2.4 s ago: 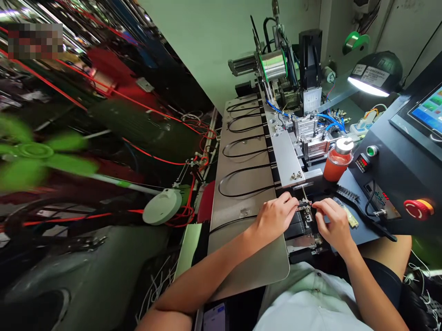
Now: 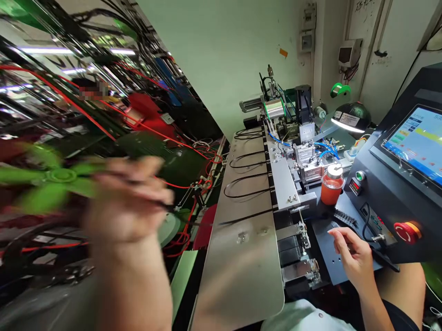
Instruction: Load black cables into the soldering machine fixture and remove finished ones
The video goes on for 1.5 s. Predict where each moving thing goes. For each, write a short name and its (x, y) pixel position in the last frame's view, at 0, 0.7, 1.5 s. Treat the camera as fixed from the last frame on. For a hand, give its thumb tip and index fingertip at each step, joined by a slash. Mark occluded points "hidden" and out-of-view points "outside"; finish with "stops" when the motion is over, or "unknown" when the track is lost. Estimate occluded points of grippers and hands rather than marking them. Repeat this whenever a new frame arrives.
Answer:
black cable: (207, 224) (226, 246) (222, 242)
left hand: (187, 183)/(216, 178) (308, 235)/(309, 242) (298, 225)/(300, 236)
right hand: (335, 234)/(329, 237) (315, 238)/(314, 245) (327, 230)/(327, 239)

